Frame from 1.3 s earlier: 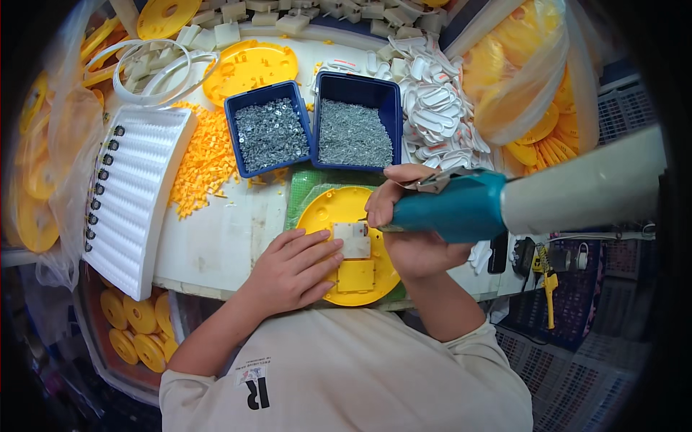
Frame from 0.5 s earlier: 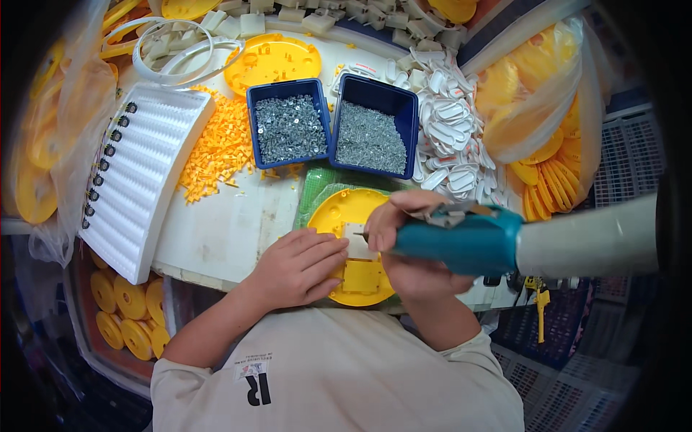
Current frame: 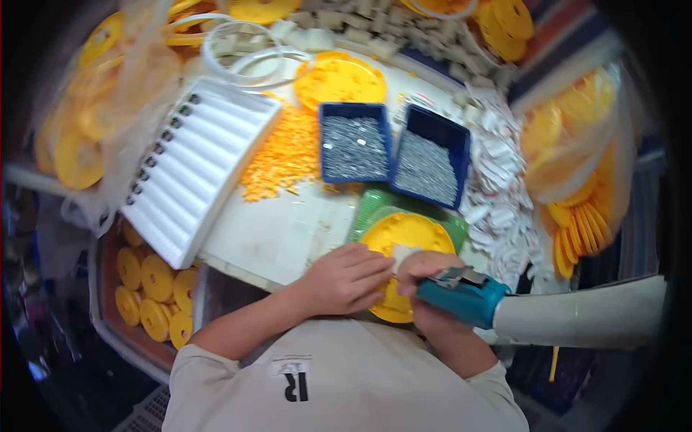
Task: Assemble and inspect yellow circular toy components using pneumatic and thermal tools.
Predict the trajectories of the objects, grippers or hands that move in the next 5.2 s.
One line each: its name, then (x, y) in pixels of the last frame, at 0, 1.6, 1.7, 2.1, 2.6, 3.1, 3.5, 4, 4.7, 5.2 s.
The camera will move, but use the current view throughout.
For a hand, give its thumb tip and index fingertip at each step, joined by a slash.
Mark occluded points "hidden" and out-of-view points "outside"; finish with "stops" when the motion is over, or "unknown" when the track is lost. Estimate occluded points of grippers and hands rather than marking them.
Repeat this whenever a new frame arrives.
teal hanging power screwdriver: (465, 299) (538, 185) (538, 185) (538, 185) (538, 185) (538, 185) (538, 185) (501, 226) (520, 246) (505, 263)
small round black speaker: hidden (141, 49) (139, 47) (376, 284) (381, 258) (374, 262) (387, 258) stops
left hand: (379, 294)/(387, 271) (133, 55)/(142, 52) (133, 53)/(141, 49) (355, 292)/(361, 284) (353, 284)/(371, 264) (352, 192)/(359, 166) (348, 149)/(343, 143) (367, 232)/(368, 225) (401, 277)/(400, 269) (372, 222)/(383, 196)
right hand: (446, 299)/(405, 267) (418, 268)/(432, 241) (420, 269)/(433, 243) (378, 283)/(364, 278) (385, 273)/(388, 259) (377, 269)/(380, 257) (492, 279)/(534, 241) (529, 260)/(465, 192) (537, 280)/(473, 219) (534, 284)/(464, 226)

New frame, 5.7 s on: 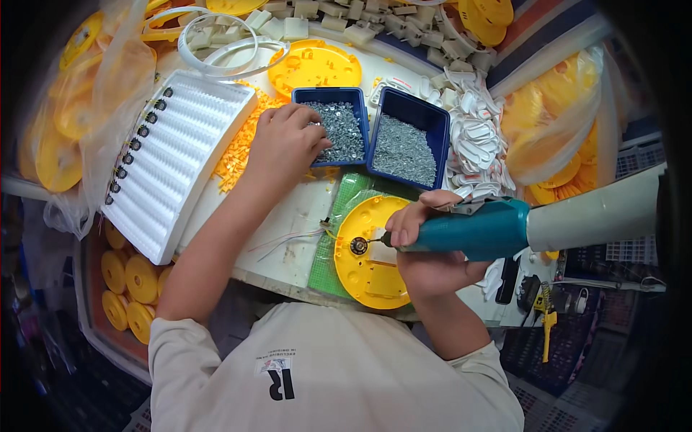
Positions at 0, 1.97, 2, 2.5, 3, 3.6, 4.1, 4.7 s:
teal hanging power screwdriver: (470, 230) (485, 254) (483, 254) (469, 256) (464, 240) (435, 246) (515, 196) (510, 132)
left hand: (325, 143)/(320, 137) (369, 256)/(367, 249) (369, 256)/(366, 249) (366, 260)/(368, 249) (354, 290)/(368, 235) (353, 285)/(364, 237) (320, 239)/(314, 211) (293, 253)/(308, 255)
right hand: (504, 254)/(427, 192) (515, 272)/(437, 209) (512, 270)/(433, 208) (487, 274)/(417, 212) (495, 260)/(423, 203) (444, 253)/(380, 219) (531, 240)/(473, 154) outside

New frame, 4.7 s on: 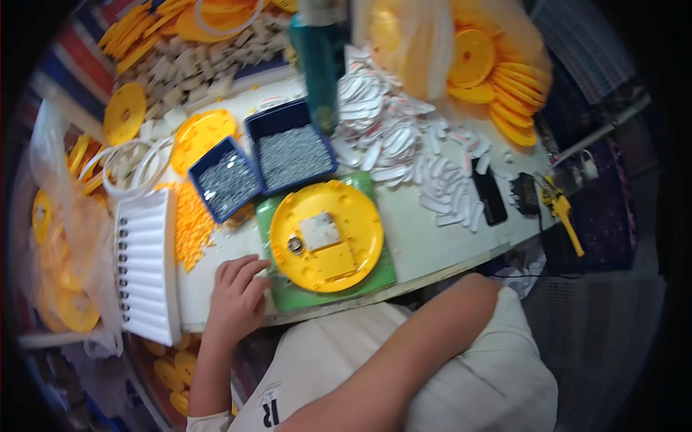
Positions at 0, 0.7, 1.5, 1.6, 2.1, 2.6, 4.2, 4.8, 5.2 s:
yellow soldering gun: (561, 208) (561, 208) (578, 237) (536, 224) (402, 254) (383, 267) (371, 274) stops
left hand: (255, 289)/(261, 285) (262, 281)/(268, 272) (269, 253)/(265, 251) (297, 274)/(294, 267) (309, 273)/(310, 266) (306, 264)/(302, 261) stops
right hand: outside (520, 229)/(517, 223) (581, 246)/(585, 237) (547, 238)/(554, 224) (413, 266)/(424, 241) (390, 287)/(401, 261) (382, 297)/(388, 271) (385, 297)/(392, 271) (384, 296)/(394, 268)

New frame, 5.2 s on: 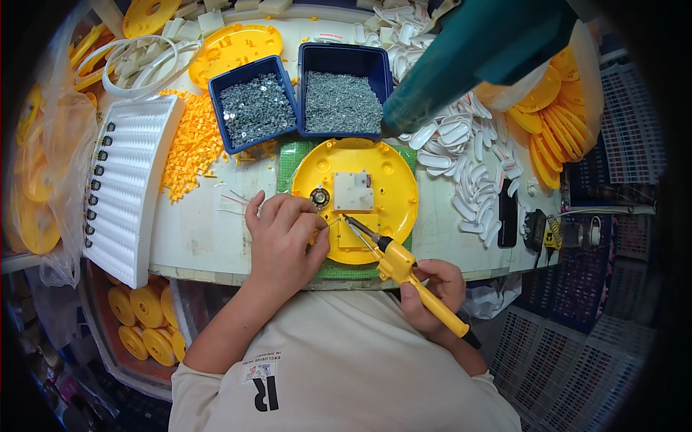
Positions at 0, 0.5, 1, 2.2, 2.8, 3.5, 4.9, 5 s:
yellow soldering gun: (398, 262) (401, 262) (407, 262) (445, 267) (417, 286) stops
left hand: (321, 232)/(318, 228) (321, 231)/(318, 227) (265, 219)/(265, 202) (347, 269)/(346, 260) (359, 245)/(361, 241) stops
right hand: (398, 288)/(419, 263) (401, 290)/(422, 264) (403, 287)/(425, 263) (447, 286)/(468, 269) (418, 305)/(440, 287) (419, 306)/(440, 287) (416, 308)/(438, 295) (416, 308)/(437, 297)

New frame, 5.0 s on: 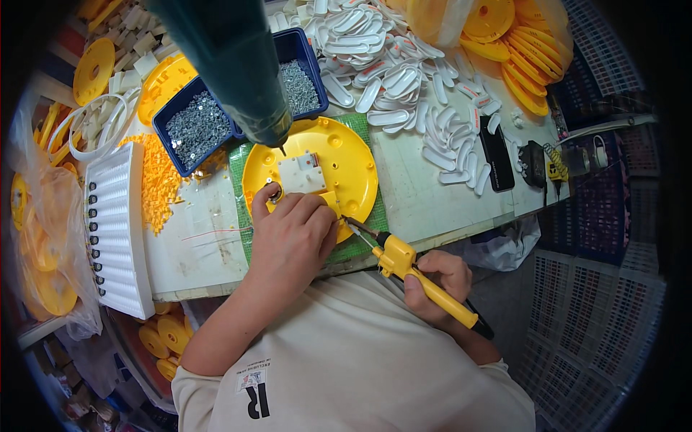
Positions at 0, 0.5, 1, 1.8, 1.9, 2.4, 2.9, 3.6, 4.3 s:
yellow soldering gun: (398, 257) (401, 257) (398, 256) (399, 258) (399, 258) (405, 256) (398, 258) (403, 255) (415, 247)
right hand: (405, 281)/(424, 264) (409, 279)/(425, 255) (406, 279)/(423, 255) (409, 280)/(424, 254) (409, 279)/(424, 254) (413, 280)/(430, 253) (409, 278)/(424, 254) (413, 278)/(428, 253) (421, 271)/(439, 245)

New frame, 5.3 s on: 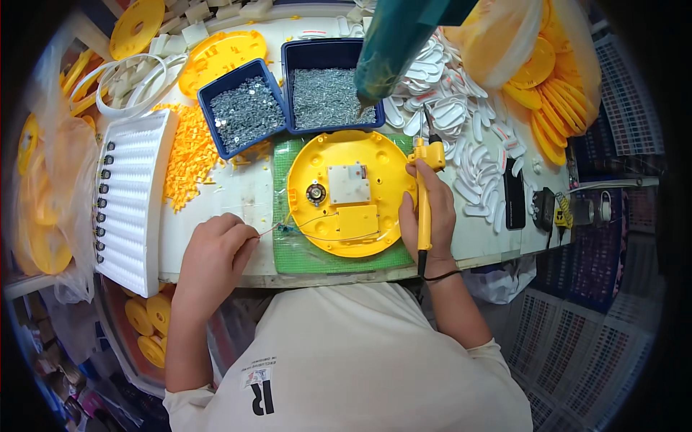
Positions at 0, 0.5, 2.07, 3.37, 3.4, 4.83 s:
yellow round toy base with white gearbox: (351, 193) (347, 220) (351, 225) stops
small round black speaker: (316, 192) (311, 222) hidden hidden hidden hidden
small circuit board with thin wires: (283, 228) (272, 250) hidden hidden hidden hidden
yellow soldering gun: (428, 159) (425, 186) (427, 227) stops
left hand: (253, 242)/(250, 238) (192, 237)/(191, 237) (341, 217)/(337, 211) (343, 214)/(336, 212) (343, 214)/(336, 212) (340, 208)/(338, 204)
right hand: (410, 196)/(418, 161) (413, 226)/(416, 191) (448, 242)/(445, 220) (449, 240)/(443, 220) stops

